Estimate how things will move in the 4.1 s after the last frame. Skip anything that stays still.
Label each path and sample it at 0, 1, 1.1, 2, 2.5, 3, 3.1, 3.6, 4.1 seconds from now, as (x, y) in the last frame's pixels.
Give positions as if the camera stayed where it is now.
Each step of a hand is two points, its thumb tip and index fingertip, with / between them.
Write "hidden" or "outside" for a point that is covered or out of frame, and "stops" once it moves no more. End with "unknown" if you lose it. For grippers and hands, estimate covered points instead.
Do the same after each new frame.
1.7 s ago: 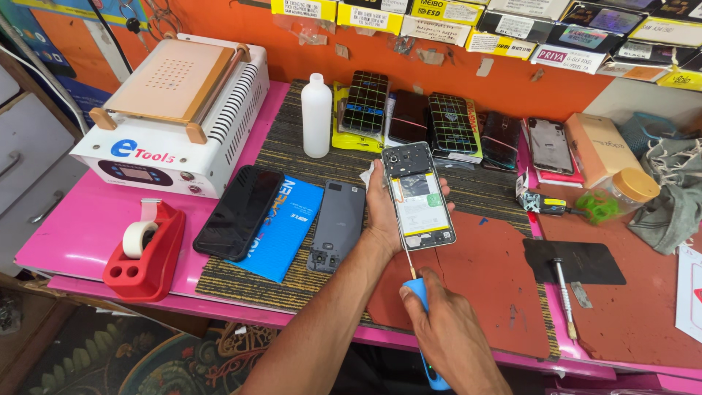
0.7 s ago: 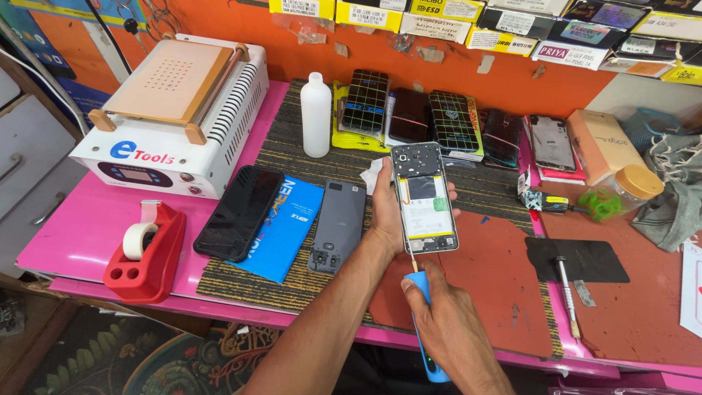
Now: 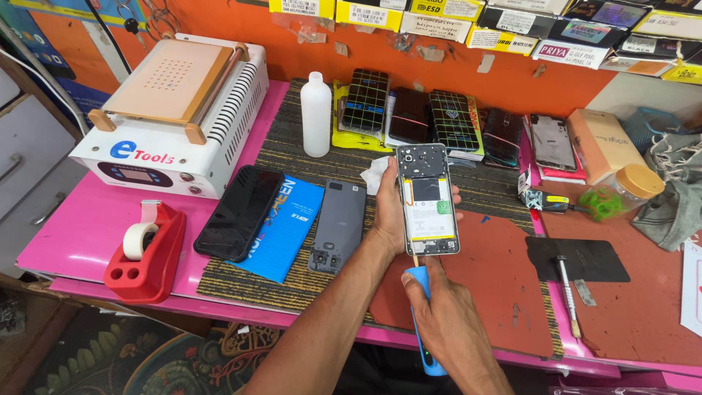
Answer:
opened smartphone with exposed battery: (427, 200) (433, 203) (434, 204) (445, 221) (445, 221) (446, 223) (447, 223) (448, 223) (443, 212)
blue electric glue remover tool: (424, 313) (449, 304) (453, 303) (507, 290) (510, 294) (511, 292) (515, 291) (517, 288) (465, 319)
left hand: (386, 158)/(446, 172) (399, 159)/(454, 176) (402, 159)/(455, 177) (422, 162)/(476, 198) (423, 163)/(475, 196) (424, 163)/(476, 200) (426, 163)/(478, 203) (428, 164)/(478, 201) (414, 162)/(467, 190)
right hand: (404, 274)/(426, 249) (425, 266)/(443, 247) (431, 268)/(446, 245) (475, 278)/(474, 232) (475, 284)/(472, 242) (481, 283)/(476, 238) (483, 283)/(478, 236) (486, 278)/(484, 232) (438, 280)/(459, 261)

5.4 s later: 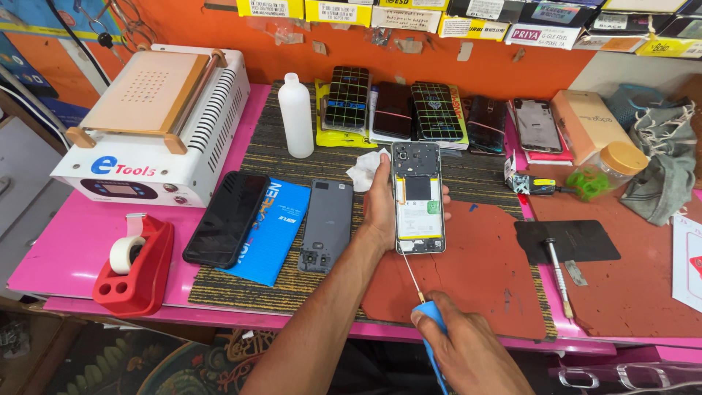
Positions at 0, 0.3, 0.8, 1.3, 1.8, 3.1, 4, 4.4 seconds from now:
opened smartphone with exposed battery: (418, 197) (409, 194) (406, 193) (405, 192) (406, 193) (408, 193) (408, 194) (428, 208)
blue electric glue remover tool: (441, 349) (443, 348) (446, 347) (446, 349) (469, 348) (480, 340) (482, 342) (491, 293)
left hand: (378, 155)/(435, 169) (367, 159)/(424, 167) (363, 161)/(419, 166) (363, 162)/(420, 167) (364, 162)/(420, 167) (367, 161)/(422, 166) (369, 161)/(425, 168) (397, 161)/(450, 182)
right hand: (422, 314)/(434, 297) (424, 313)/(438, 289) (424, 317)/(438, 288) (421, 317)/(432, 288) (442, 315)/(455, 290) (458, 303)/(477, 286) (462, 309)/(476, 285) (474, 255)/(487, 234)

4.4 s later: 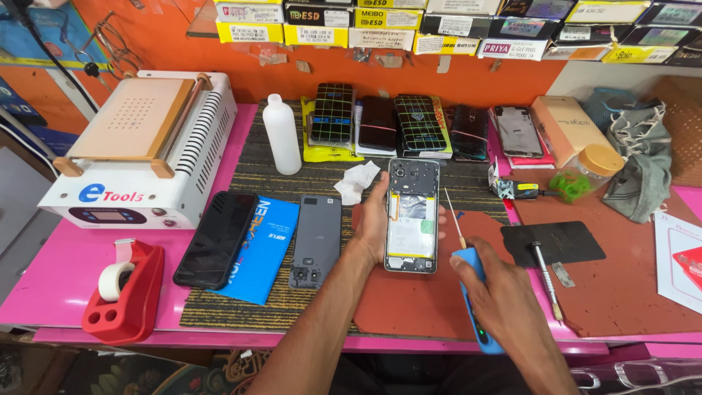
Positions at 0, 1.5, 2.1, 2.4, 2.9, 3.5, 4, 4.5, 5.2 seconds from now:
opened smartphone with exposed battery: (412, 216) (414, 217) (418, 220) (419, 225) (422, 235) (422, 238) stops
blue electric glue remover tool: (476, 296) (462, 273) (456, 271) (468, 266) (528, 258) (534, 248) (536, 249) stops
left hand: (380, 172)/(432, 189) (389, 172)/(439, 193) (395, 175)/(433, 194) (401, 177)/(441, 199) (415, 181)/(452, 221) (419, 186)/(451, 229) stops
right hand: (457, 260)/(469, 239) (447, 240)/(459, 223) (436, 239)/(449, 217) (439, 239)/(451, 216) (498, 251)/(497, 213) (503, 246)/(498, 207) (505, 247)/(501, 208) (505, 248)/(499, 209) (507, 253)/(499, 213)

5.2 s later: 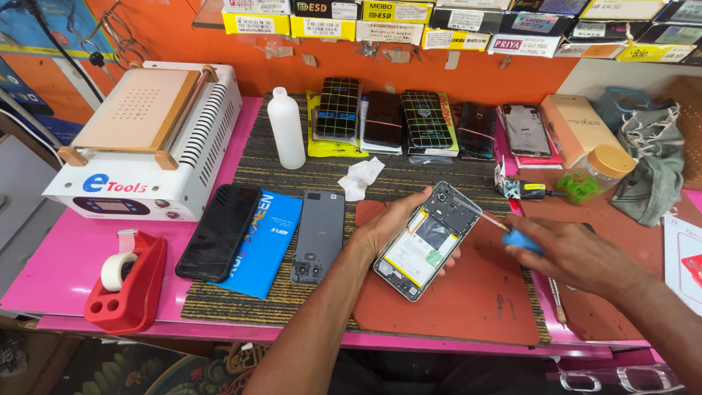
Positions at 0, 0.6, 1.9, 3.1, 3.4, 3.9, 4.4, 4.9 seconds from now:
opened smartphone with exposed battery: (428, 241) (430, 252) (410, 265) stops
blue electric glue remover tool: (546, 256) (551, 303) (548, 284) (542, 260) (543, 261) (550, 261) (550, 265) (552, 267)
left hand: (427, 186)/(458, 230) (443, 257)/(450, 247) (416, 243)/(424, 239) stops
right hand: (514, 256)/(506, 215) (537, 270)/(525, 246) (521, 289)/(500, 244) (517, 273)/(489, 234) (516, 273)/(489, 235) (527, 270)/(498, 232) (525, 273)/(498, 234) (528, 277)/(496, 239)

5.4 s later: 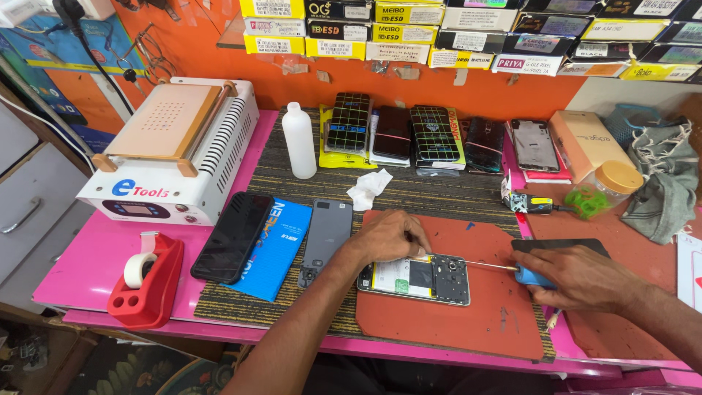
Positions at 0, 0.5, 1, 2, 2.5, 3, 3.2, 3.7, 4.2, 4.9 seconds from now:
opened smartphone with exposed battery: (414, 278) (412, 278) (413, 278) (440, 279) stops
blue electric glue remover tool: (559, 282) (560, 282) (558, 280) (539, 339) (522, 284) (522, 269) (527, 255) (551, 254) stops
thin silver-handled brush: (554, 319) (554, 319) (554, 319) (554, 319) (554, 319) (554, 319) (554, 319) (554, 319) (622, 307) (625, 314)
left hand: (419, 254)/(428, 251) (420, 255)/(427, 251) (418, 253)/(428, 251) (363, 153)/(371, 153) (400, 213)/(406, 212) (413, 252)/(419, 249) (414, 246)/(419, 242) (465, 272)/(463, 267) (468, 240)/(454, 245) (355, 215)/(352, 188)
right hand: (538, 289)/(506, 249) (537, 290)/(506, 250) (536, 289)/(508, 248) (521, 325)/(509, 289) (498, 264)/(514, 233) (497, 251)/(514, 219) (507, 240)/(522, 210) (569, 258)/(588, 239) (562, 298)/(592, 289) (613, 309)/(660, 279)

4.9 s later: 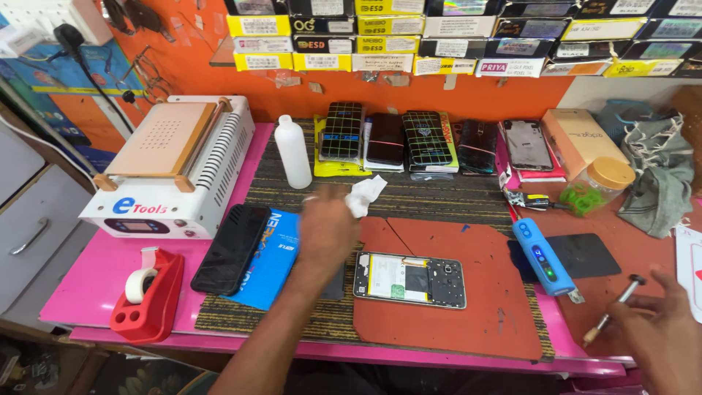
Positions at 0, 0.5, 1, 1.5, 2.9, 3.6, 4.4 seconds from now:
blue electric glue remover tool: (542, 256) (542, 256) (542, 256) (544, 257) (454, 305) (453, 307) (451, 316)
gray phone back cover: (331, 272) (325, 251) (396, 268) (412, 283) (425, 246) (427, 249) (426, 255)
thin silver-handled brush: (613, 311) (560, 295) (526, 295) stops
left hand: (349, 222)/(346, 196) (335, 233)/(313, 214) (406, 237)/(406, 219) (422, 256)/(421, 245) (377, 194)/(438, 200) (379, 194)/(442, 202) (375, 195)/(445, 205)
right hand: (613, 307)/(658, 274) (557, 295)/(595, 254) (521, 285)/(524, 269) (528, 246)/(546, 230) (437, 277)/(449, 275) (435, 284)/(451, 278) (433, 290)/(445, 286)

